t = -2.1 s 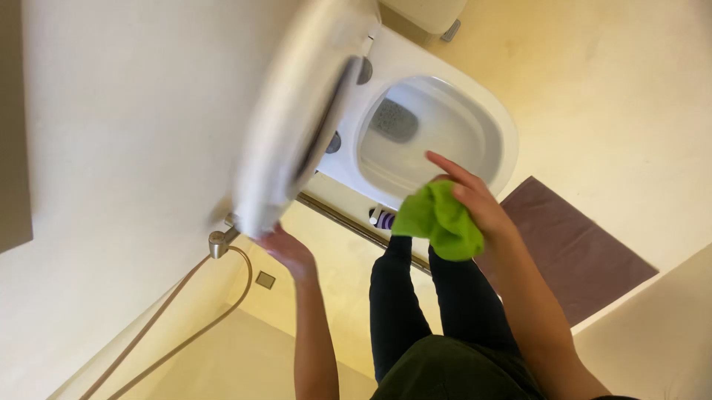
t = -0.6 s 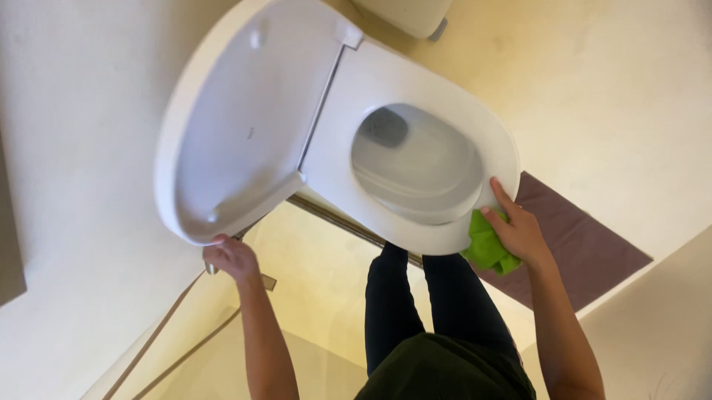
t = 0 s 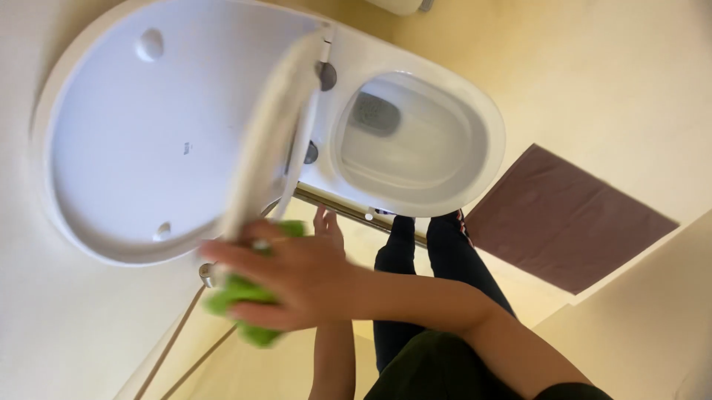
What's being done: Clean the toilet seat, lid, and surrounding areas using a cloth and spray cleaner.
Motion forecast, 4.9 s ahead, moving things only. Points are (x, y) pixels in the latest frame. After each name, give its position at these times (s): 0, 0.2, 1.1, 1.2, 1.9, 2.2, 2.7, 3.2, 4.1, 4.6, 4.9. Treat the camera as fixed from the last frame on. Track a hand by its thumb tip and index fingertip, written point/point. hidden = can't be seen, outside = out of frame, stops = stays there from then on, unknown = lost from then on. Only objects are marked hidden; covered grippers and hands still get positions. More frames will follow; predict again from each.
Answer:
green cloth: (251, 298) (231, 212) (201, 199) (209, 208) (316, 192) (314, 193) (309, 186) (311, 181) (310, 171) (321, 181) (317, 187)
white toilet seat: (273, 139) (200, 142) (181, 134) (190, 145) stops
left hand: (305, 212)/(300, 205) (318, 176)/(309, 173) (305, 173)/(309, 172) (311, 175)/(312, 172) (305, 177)/(318, 166) (307, 178)/(319, 165) (298, 175)/(312, 165) (299, 173)/(308, 161) (306, 174)/(315, 167) (300, 175)/(309, 164) (300, 176)/(306, 166)
right hand: (244, 317)/(214, 248) (138, 289)/(111, 239) (158, 243)/(107, 242) (205, 260)/(179, 222) (316, 174)/(311, 150) (313, 177)/(312, 149) (310, 169)/(311, 144) (310, 164)/(311, 140) (316, 160)/(314, 140) (326, 170)/(317, 154) (324, 180)/(315, 156)

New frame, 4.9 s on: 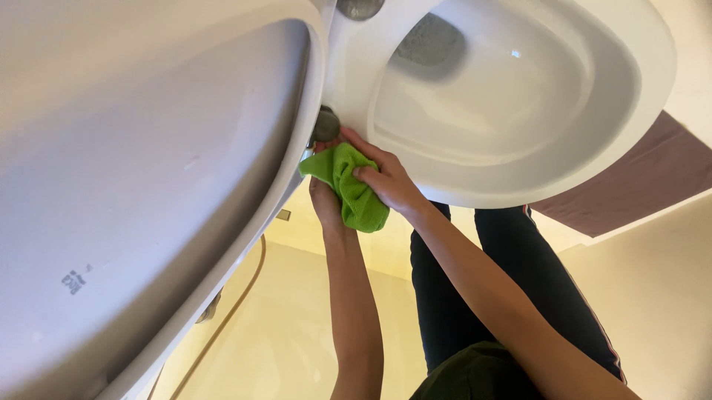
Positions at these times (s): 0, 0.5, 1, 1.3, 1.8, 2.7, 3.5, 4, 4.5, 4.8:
green cloth: (349, 184) (349, 186) (342, 178) (346, 166) (375, 157) (352, 160) hidden hidden (395, 152) (395, 152)
white toilet lid: (106, 239) (106, 239) (106, 239) (106, 239) (121, 234) (92, 207) (131, 177) (164, 145) stops
left hand: (318, 160)/(325, 141) (315, 158)/(324, 137) (322, 157)/(326, 133) (300, 187)/(307, 175) (284, 218)/(251, 195) (279, 217)/(250, 196) (276, 214)/(255, 199) (338, 217)/(316, 202) (420, 218)/(405, 205) (432, 225)/(419, 210)
right hand: (360, 175)/(342, 134) (362, 181)/(338, 141) (346, 168)/(331, 128) (320, 142)/(333, 93) (323, 148)/(326, 106) (335, 139)/(336, 88) (350, 220)/(342, 217) (395, 227)/(387, 219) (456, 185)/(450, 176) (423, 123)/(416, 116)

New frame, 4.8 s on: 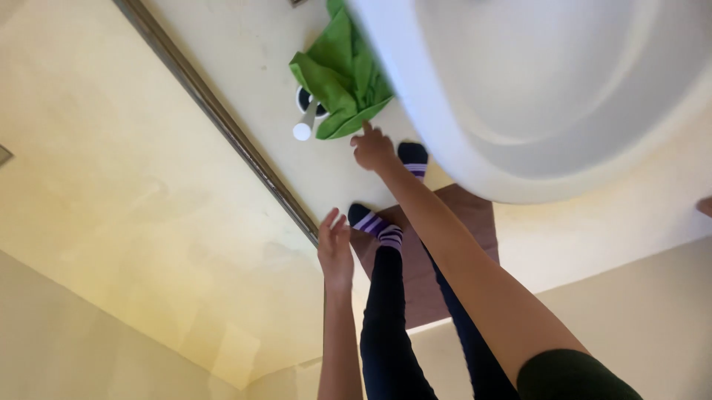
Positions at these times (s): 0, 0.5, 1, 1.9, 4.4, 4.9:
green cloth: (343, 76) (333, 85) (356, 223) (334, 93) (311, 76) (560, 176)
left hand: (343, 227)/(335, 210) (341, 225)/(337, 209) (314, 224)/(322, 203) (343, 105)/(303, 77) unknown
right hand: (358, 151)/(353, 145) (349, 167)/(350, 158) (381, 291)/(373, 275) (397, 248)/(392, 228) (296, 118)/(287, 80) (542, 199)/(553, 188)

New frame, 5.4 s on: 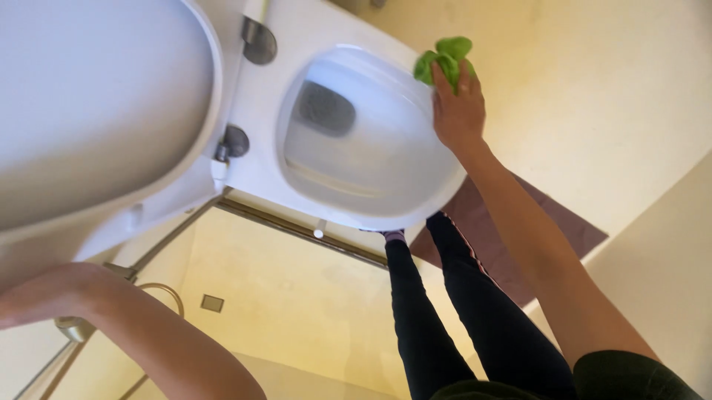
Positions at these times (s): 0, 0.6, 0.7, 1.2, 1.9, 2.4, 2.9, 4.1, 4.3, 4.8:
green cloth: (443, 62) (288, 27) (286, 26) (262, 42) outside (107, 200) (270, 78) (247, 189) (238, 195) (236, 199)
white toilet lid: (83, 111) (52, 152) (51, 151) (47, 166) (102, 84) (96, 79) (70, 139) (66, 127) (64, 120) (68, 126)
right hand: (431, 97)/(429, 66) (284, 34)/(298, 1) (266, 60)/(279, 23) (262, 40)/(274, 2) outside (117, 232)/(98, 211) (247, 122)/(250, 94) (254, 200)/(259, 177) (239, 207)/(244, 192) (239, 201)/(247, 173)

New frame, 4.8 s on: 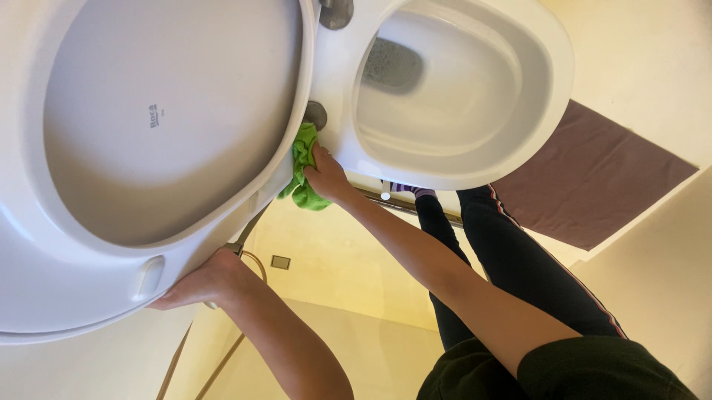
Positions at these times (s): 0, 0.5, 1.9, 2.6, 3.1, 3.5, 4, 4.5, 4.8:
green cloth: (305, 169) (353, 75) (338, 14) (339, 190) (336, 202) (352, 172) (618, 77) (610, 38) outside
white toilet lid: (154, 117) (143, 130) (132, 149) (148, 129) (143, 139) (199, 127) (192, 117) (144, 115) (173, 114)
left hand: (123, 293)/(99, 242) (116, 297)/(92, 240) (114, 302)/(87, 253) (121, 297)/(97, 251) (115, 310)/(91, 258) (115, 301)/(93, 255) (135, 305)/(78, 317) (147, 266)/(24, 331) (26, 337)/(47, 282)
right hand: (308, 170)/(311, 141) (325, 140)/(339, 99) outside (341, 202)/(333, 194) (344, 204)/(334, 197) (367, 192)/(356, 186) (623, 99)/(633, 61) (600, 65)/(638, 8) outside

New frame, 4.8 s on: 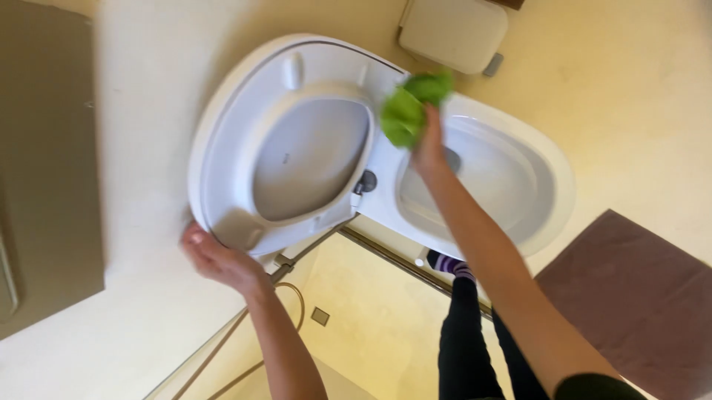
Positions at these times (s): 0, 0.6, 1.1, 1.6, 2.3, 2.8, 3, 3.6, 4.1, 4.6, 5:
green cloth: (412, 107) (238, 146) (280, 97) (352, 206) (346, 188) (305, 214) (301, 214) (497, 262) (543, 185) (538, 154) (532, 149)
white toilet lid: (285, 158) (301, 149) (287, 156) (284, 161) (288, 160) (282, 158) (284, 160) (286, 149) stops
white toilet seat: (295, 150) (303, 144) (296, 146) (291, 152) (293, 155) (284, 153) (285, 154) (462, 185) (464, 185) (459, 182) (459, 182)
left hand: (193, 237)/(203, 222) (196, 254)/(217, 223) (202, 257)/(211, 228) (200, 265)/(210, 235) (202, 269)/(216, 229) (204, 260)/(212, 228) (210, 257)/(217, 227) (207, 257)/(217, 218) (228, 264)/(200, 231) (269, 201)/(221, 203) unknown
right hand: (429, 105)/(418, 92) (247, 173)/(247, 129) (285, 137)/(292, 90) (347, 201)/(347, 194) (356, 199)/(347, 189) (320, 225)/(314, 214) (318, 229)/(306, 211) (511, 227)/(482, 227) (525, 204)/(528, 182) (527, 167)/(539, 137) (519, 157)/(529, 128)

